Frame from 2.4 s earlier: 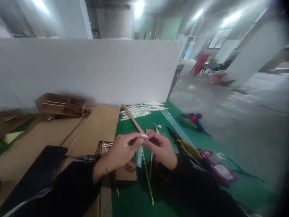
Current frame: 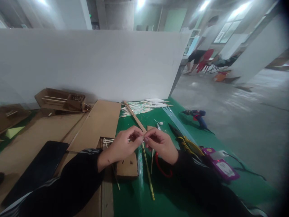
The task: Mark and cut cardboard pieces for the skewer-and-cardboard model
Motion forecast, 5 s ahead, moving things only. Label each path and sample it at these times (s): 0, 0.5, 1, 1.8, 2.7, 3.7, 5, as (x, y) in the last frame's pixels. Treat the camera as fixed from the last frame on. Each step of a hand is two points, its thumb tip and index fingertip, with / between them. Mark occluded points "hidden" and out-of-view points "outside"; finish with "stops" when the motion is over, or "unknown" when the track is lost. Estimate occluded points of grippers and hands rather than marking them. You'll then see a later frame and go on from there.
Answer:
clear plastic wrapper strip: (140, 166) (142, 166) (141, 167) (144, 167) (148, 167) (148, 168) (151, 173)

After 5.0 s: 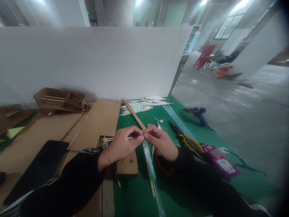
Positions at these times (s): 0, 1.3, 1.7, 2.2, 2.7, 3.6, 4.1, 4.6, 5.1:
clear plastic wrapper strip: (151, 171) (146, 163) (148, 164) (153, 166) (148, 164) (148, 161) (149, 159) (148, 158) (145, 156)

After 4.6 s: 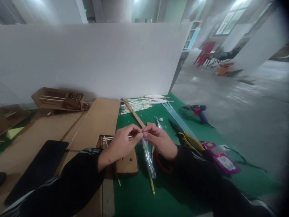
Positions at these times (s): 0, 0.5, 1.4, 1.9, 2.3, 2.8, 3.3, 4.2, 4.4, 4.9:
clear plastic wrapper strip: (148, 156) (145, 154) (146, 151) (145, 150) (147, 148) (145, 148) (145, 146) (143, 142) stops

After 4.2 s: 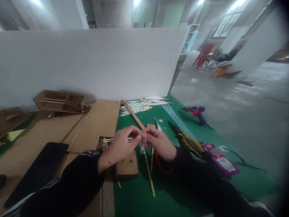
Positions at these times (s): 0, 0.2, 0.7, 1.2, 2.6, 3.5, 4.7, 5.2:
clear plastic wrapper strip: (143, 144) (142, 144) (143, 142) (143, 140) (143, 136) stops
left hand: (140, 136)/(141, 136) (141, 135)/(141, 135) (141, 136)/(141, 135) (141, 135)/(141, 135) (141, 136)/(142, 135) (141, 136)/(141, 135) (145, 141)/(146, 131) (142, 140)/(145, 134)

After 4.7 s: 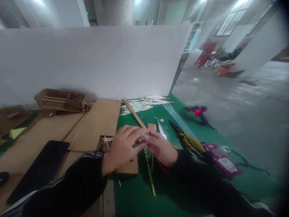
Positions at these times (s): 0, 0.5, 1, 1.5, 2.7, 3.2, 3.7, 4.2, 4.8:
left hand: (146, 140)/(147, 131) (143, 140)/(146, 133) (144, 140)/(147, 135) (146, 143)/(148, 136) (141, 137)/(142, 133) (142, 136)/(143, 132) (146, 140)/(146, 136) stops
right hand: (144, 136)/(143, 136) (144, 135)/(142, 135) (143, 138)/(140, 137) (144, 145)/(141, 143) (143, 139)/(147, 140) (145, 137)/(148, 138) (144, 135)/(149, 137) (144, 137)/(142, 137) (144, 140)/(143, 139)

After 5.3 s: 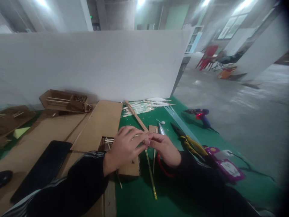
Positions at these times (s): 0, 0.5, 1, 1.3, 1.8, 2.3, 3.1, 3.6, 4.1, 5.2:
small cardboard box with two holes: (129, 168) (129, 168) (129, 168) (129, 168) (129, 168) (129, 168) (129, 168) (129, 168) (129, 168) (129, 186)
left hand: (146, 142)/(147, 138) (150, 143)/(149, 139) (147, 144)/(144, 142) (143, 141)/(142, 142) (144, 143)/(142, 140) (139, 145)/(139, 147) (77, 97)/(74, 96) (76, 98)/(74, 95) (105, 116)/(105, 111) unknown
right hand: (145, 140)/(145, 143) (151, 139)/(147, 143) (150, 141)/(144, 142) (147, 141)/(143, 142) (146, 142)/(143, 144) (143, 145)/(144, 151) (143, 143)/(139, 145) (143, 143)/(139, 146) (140, 162)/(135, 145) (137, 156)/(136, 135)

